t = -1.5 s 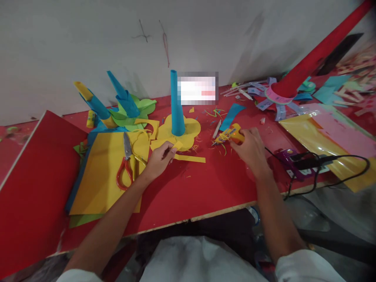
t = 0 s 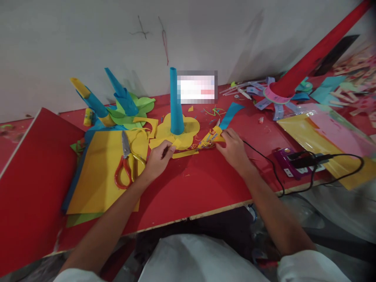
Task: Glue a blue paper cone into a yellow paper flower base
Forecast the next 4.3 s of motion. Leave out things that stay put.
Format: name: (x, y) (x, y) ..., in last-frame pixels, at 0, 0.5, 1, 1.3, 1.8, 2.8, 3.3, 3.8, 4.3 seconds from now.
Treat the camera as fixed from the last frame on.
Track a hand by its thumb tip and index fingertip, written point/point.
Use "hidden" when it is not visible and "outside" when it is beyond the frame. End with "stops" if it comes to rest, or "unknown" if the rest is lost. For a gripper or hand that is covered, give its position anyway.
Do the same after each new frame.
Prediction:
yellow hot glue gun: (213, 136) (214, 137) (230, 130) (227, 131) (229, 134) stops
long yellow paper strip: (186, 154) (186, 154) (186, 154) (186, 154) (178, 156) (181, 163) (182, 152) (174, 141) (181, 141)
left hand: (175, 146)/(170, 154) (175, 147)/(170, 154) (177, 147)/(170, 154) (176, 147)/(170, 154) (175, 149)/(171, 154) (174, 146)/(180, 143) (173, 146)/(173, 149) (164, 138)/(161, 139) (171, 144)/(169, 146)
right hand: (218, 143)/(215, 138) (218, 142)/(216, 138) (227, 136)/(233, 131) (235, 132)/(237, 131) (181, 156)/(182, 156) (183, 148)/(187, 151) (189, 137)/(188, 140) (168, 158)/(171, 168) (175, 145)/(176, 152)

